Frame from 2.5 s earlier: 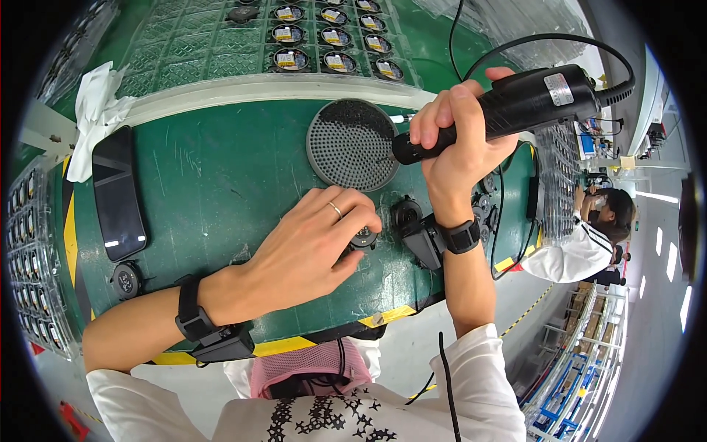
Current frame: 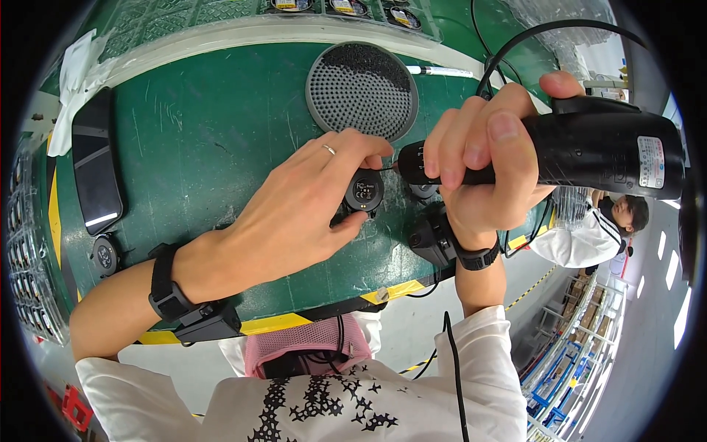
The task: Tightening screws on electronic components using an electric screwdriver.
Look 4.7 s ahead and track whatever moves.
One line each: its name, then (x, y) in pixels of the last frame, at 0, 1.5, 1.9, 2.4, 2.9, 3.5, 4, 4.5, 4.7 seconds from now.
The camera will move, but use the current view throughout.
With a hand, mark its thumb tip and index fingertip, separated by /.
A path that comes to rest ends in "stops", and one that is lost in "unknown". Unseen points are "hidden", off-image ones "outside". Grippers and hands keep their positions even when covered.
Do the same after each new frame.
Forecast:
black corded electric screwdriver: (541, 152) (550, 130) (554, 136) (561, 145) (552, 137) (519, 118) (508, 123) (486, 87) (492, 83)
round black smartwatch case: (363, 191) (363, 192) (362, 189) (361, 193) (354, 197) (341, 201) (326, 202) (311, 188) (314, 188)
left hand: (354, 209)/(383, 149) (353, 212)/(378, 155) (352, 210)/(380, 152) (361, 206)/(369, 176) (353, 203)/(356, 190) (345, 200)/(351, 180) (328, 199)/(339, 162) (301, 210)/(309, 132) (296, 208)/(312, 129)
right hand: (507, 120)/(547, 50) (460, 115)/(500, 61) (487, 116)/(518, 55) (526, 117)/(535, 71) (489, 119)/(511, 74) (456, 129)/(477, 76) (444, 137)/(463, 82) (440, 124)/(456, 73) (442, 110)/(468, 65)

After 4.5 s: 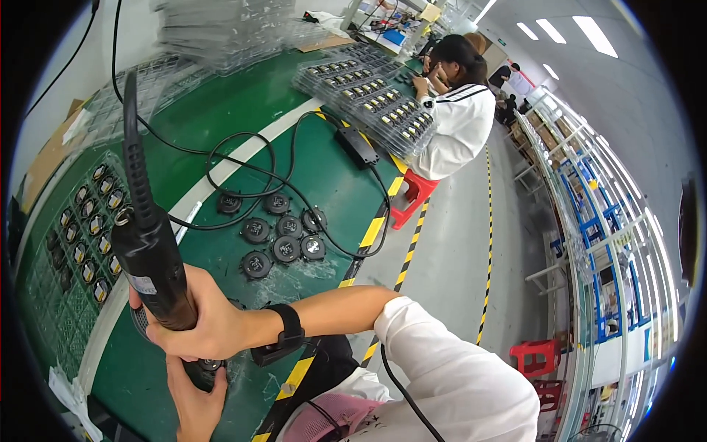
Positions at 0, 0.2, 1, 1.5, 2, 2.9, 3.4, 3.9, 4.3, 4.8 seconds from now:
black corded electric screwdriver: (155, 276) (154, 270) (153, 272) (153, 268) (208, 248) (190, 280) (189, 285) (186, 286) (180, 295) (176, 309)
round black smartwatch case: (208, 362) (209, 362) (206, 363) (208, 363) (219, 350) (215, 353) stops
left hand: (219, 376)/(174, 340) (216, 377)/(172, 339) (211, 374)/(170, 338) (215, 374)/(175, 337) (231, 363)/(203, 330) (231, 362)/(207, 336) (231, 362)/(208, 335) (232, 362)/(210, 333) (231, 361)/(209, 334) (229, 357)/(214, 343)
right hand: (153, 336)/(139, 300) (148, 329)/(134, 294) (150, 330)/(135, 297) (152, 328)/(135, 290) (178, 308)/(165, 257) (175, 315)/(153, 268) (178, 321)/(154, 276) (175, 312)/(147, 268) (195, 326)/(154, 284) (188, 324)/(142, 285)

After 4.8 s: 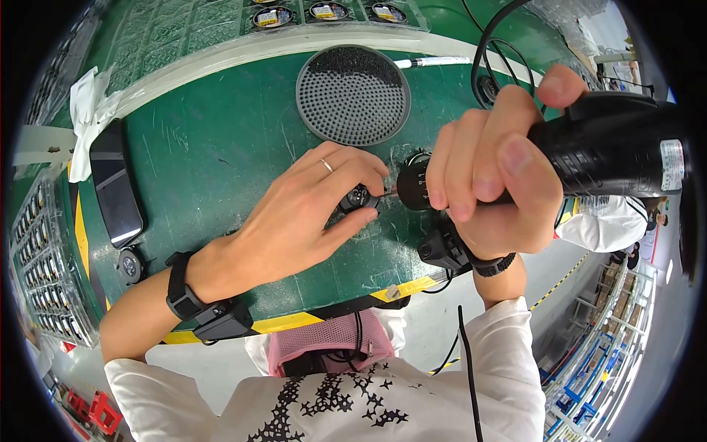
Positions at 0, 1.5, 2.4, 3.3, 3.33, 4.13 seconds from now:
black corded electric screwdriver: (563, 155) (543, 140) (533, 142) (536, 129) (538, 125) (531, 52)
round black smartwatch case: (356, 198) (360, 200) (360, 199) (359, 199) (359, 198) (369, 206)
left hand: (368, 213)/(376, 187) (358, 218)/(378, 180) (359, 219)/(378, 179) (361, 214)/(369, 169) (360, 216)/(369, 172) (365, 232)/(391, 194)
right hand: (514, 170)/(539, 72) (461, 154)/(481, 57) (448, 144)/(469, 53) (406, 170)/(434, 106) (408, 170)/(436, 104) (470, 29)/outside

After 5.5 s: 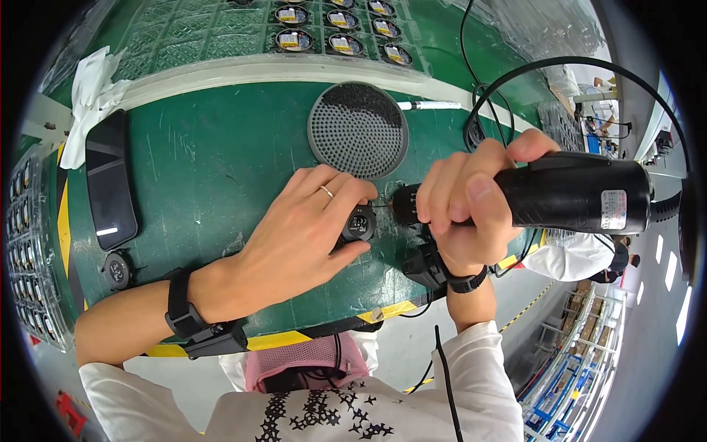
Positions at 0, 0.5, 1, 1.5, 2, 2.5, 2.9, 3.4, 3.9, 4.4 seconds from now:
black corded electric screwdriver: (530, 194) (518, 193) (513, 194) (511, 197) (490, 196) (492, 189) (502, 179) (515, 177) (514, 151) (495, 140)
right hand: (481, 177)/(520, 127) (480, 175)/(518, 109) (475, 176)/(511, 105) (474, 179)/(512, 107) (458, 182)/(497, 104) (439, 180)/(475, 125) (439, 170)/(474, 121) (432, 173)/(463, 102) (488, 129)/(491, 83) (446, 104)/(458, 86)

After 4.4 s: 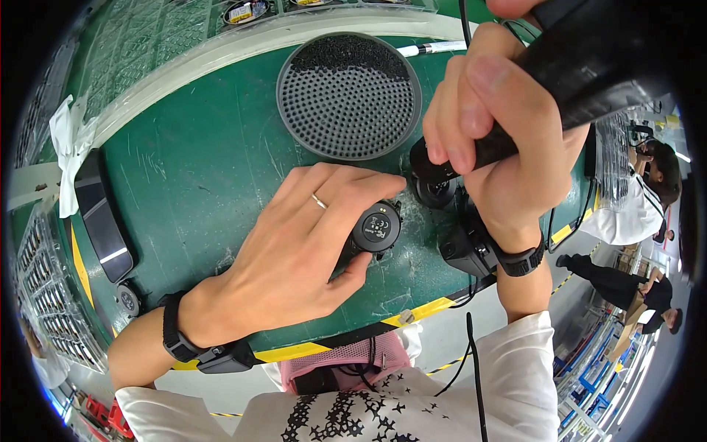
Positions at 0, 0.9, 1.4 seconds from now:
black corded electric screwdriver: (552, 83) (554, 79) (610, 110)
round black smartwatch case: (376, 228) (386, 241) (380, 229)
left hand: (352, 248)/(396, 184) (364, 267)/(412, 216) (378, 258)/(400, 201)
right hand: (464, 25)/(477, 8) (453, 30)/(464, 10) (554, 54)/(566, 8)

